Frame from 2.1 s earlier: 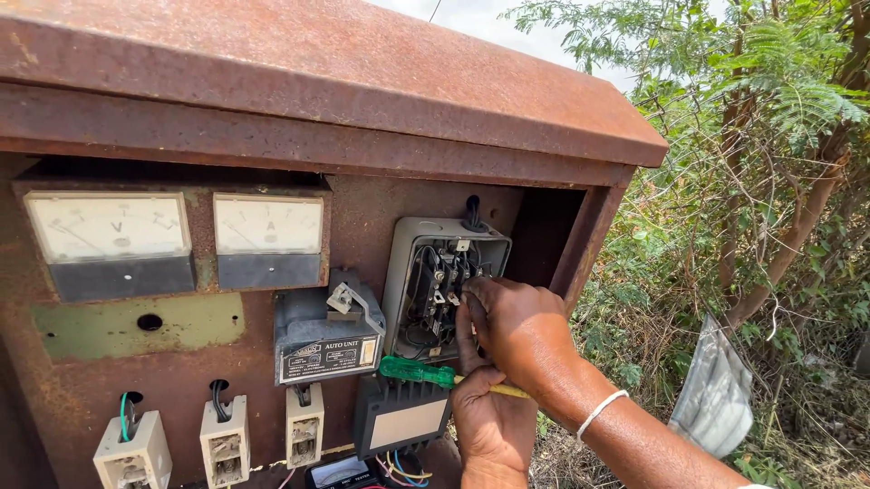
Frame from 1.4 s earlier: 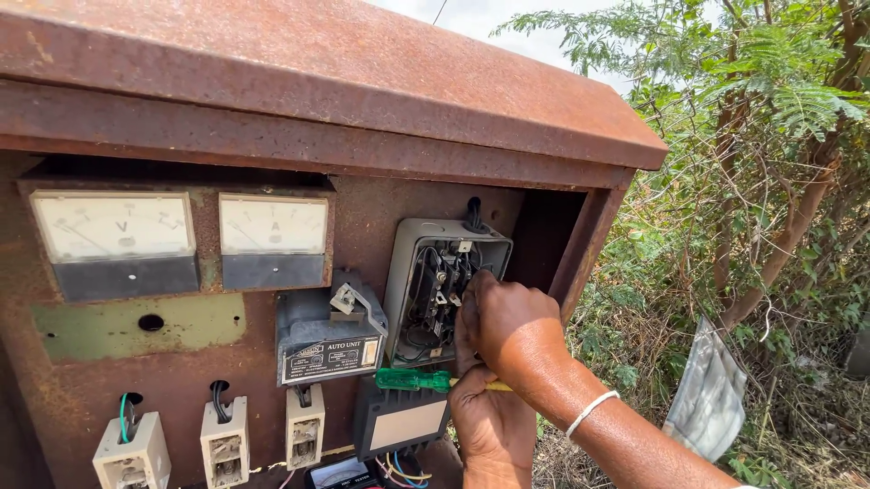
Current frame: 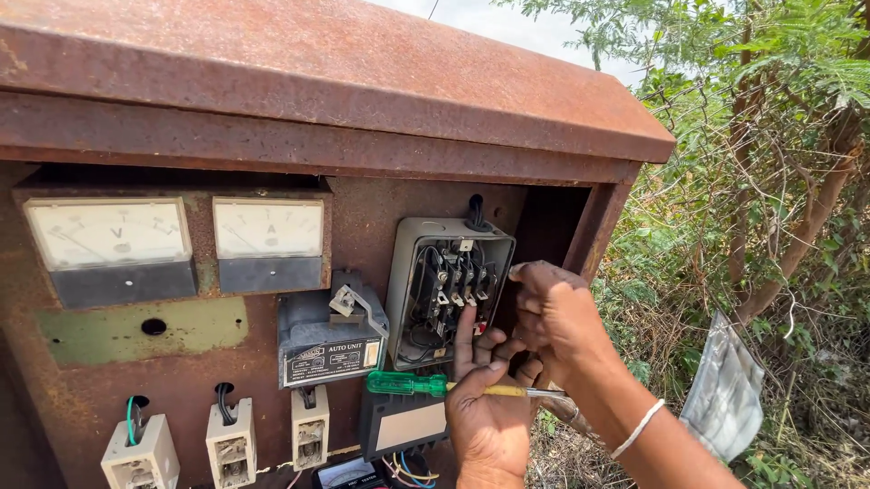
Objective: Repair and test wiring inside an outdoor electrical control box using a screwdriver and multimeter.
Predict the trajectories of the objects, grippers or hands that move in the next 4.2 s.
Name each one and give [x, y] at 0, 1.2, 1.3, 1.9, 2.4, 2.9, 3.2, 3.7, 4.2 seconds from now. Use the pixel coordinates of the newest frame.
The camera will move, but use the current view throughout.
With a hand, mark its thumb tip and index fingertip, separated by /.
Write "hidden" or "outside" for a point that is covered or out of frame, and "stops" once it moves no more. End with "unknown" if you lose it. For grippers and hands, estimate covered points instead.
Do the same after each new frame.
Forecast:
green-handled screwdriver: [440, 387] [449, 376] stops
left hand: [497, 367]/[470, 311] [512, 366]/[477, 308] stops
right hand: [520, 273]/[512, 283] [489, 287]/[498, 282] [490, 288]/[497, 280] [484, 292]/[497, 284] [490, 302]/[491, 298] [494, 292]/[494, 287] [492, 296]/[493, 297] [530, 277]/[517, 281] [479, 282]/[492, 299]

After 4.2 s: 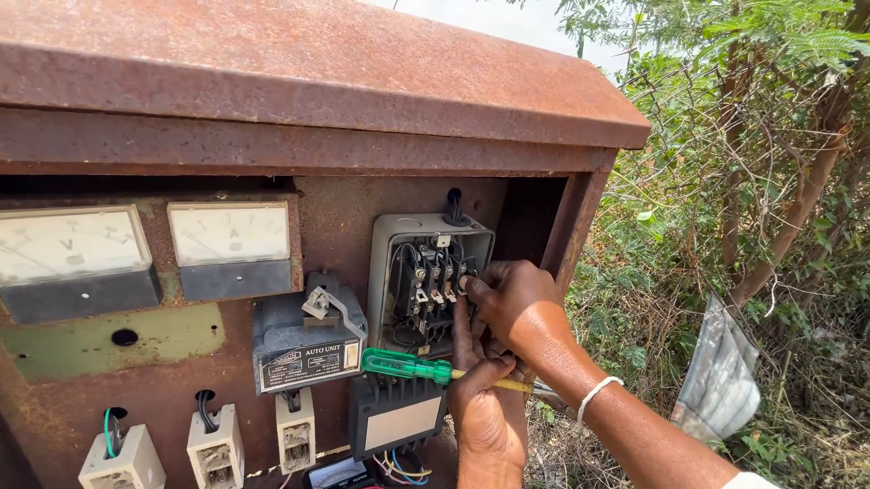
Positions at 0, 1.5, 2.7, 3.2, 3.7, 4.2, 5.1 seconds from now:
right hand: [467, 278]/[481, 295] [478, 284]/[471, 273] [467, 294]/[483, 282] [471, 284]/[478, 285] [479, 288]/[478, 281] [462, 289]/[474, 290] [461, 292]/[467, 291]

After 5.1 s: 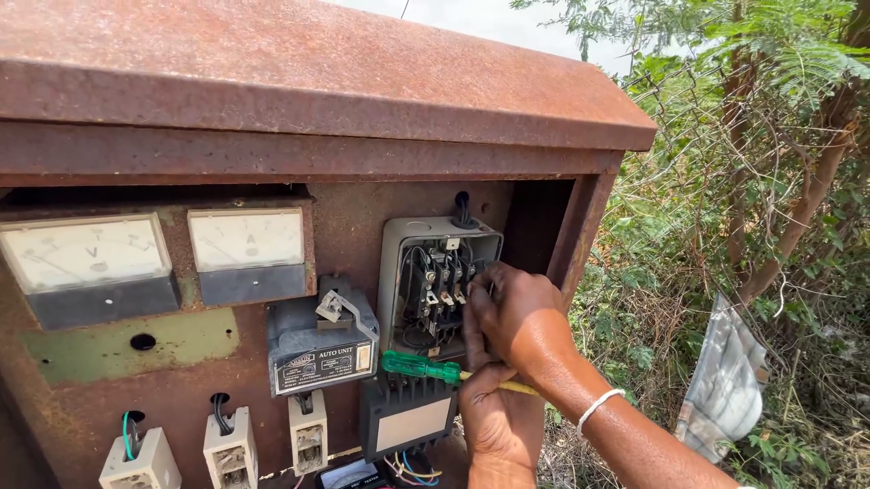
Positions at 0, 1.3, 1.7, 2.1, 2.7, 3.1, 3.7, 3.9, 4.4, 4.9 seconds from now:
green-handled screwdriver: [451, 374] [368, 401] [342, 416] [345, 410] [352, 410] [328, 453] [325, 447] [325, 449] [340, 468] outside
small metal contact piece: hidden [438, 366] [416, 377] [421, 377] [427, 382] [407, 417] [405, 421] [405, 421] [410, 427] hidden
left hand: [509, 370]/[475, 302] [424, 364]/[426, 370] [404, 378]/[409, 386] [406, 380]/[408, 385] [412, 384]/[413, 390] [392, 419]/[391, 425] [391, 422]/[392, 429] [389, 421]/[391, 429] [403, 432]/[404, 439] [423, 463]/[424, 462]
right hand: [475, 289]/[482, 289] [447, 378]/[435, 366] [432, 390]/[423, 369] [431, 390]/[426, 369] [431, 395]/[429, 377] [413, 430]/[410, 411] [407, 433]/[405, 412] [407, 432]/[406, 411] [420, 439]/[415, 423] [436, 465]/[432, 444]

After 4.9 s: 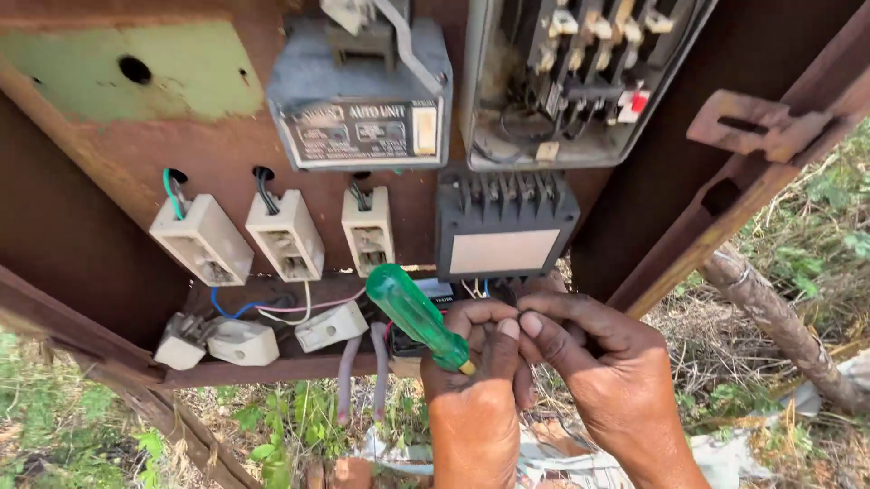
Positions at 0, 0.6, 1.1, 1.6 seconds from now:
green-handled screwdriver: [450, 350] outside outside outside
left hand: [516, 323]/[518, 322] outside/[553, 482] outside outside
right hand: [533, 329]/[531, 304] outside/[560, 470] outside outside

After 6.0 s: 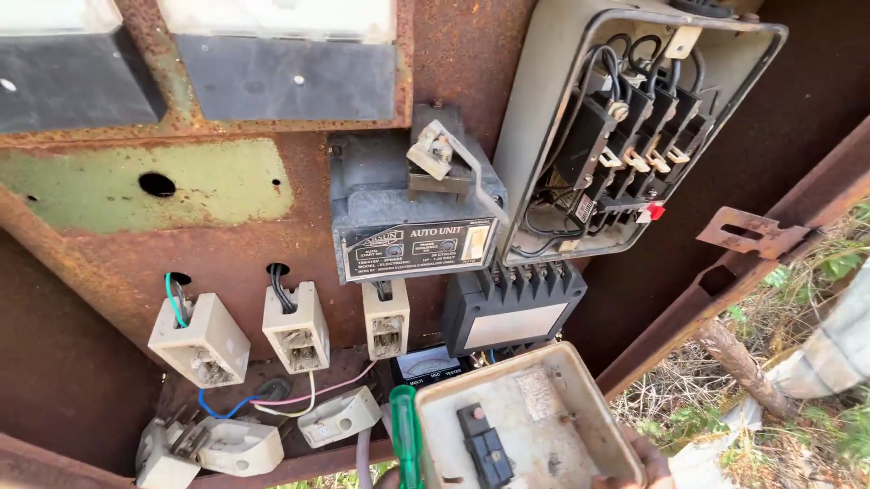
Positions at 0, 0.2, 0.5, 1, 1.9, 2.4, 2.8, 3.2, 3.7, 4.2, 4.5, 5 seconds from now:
green-handled screwdriver: hidden [366, 465] [356, 432] [363, 436] [368, 451] outside [405, 475] outside outside outside outside outside
beige starter box cover: hidden [486, 436] [477, 435] [483, 440] [479, 429] [464, 432] [470, 429] [460, 424] [453, 420] [471, 430] [531, 428] [558, 423]

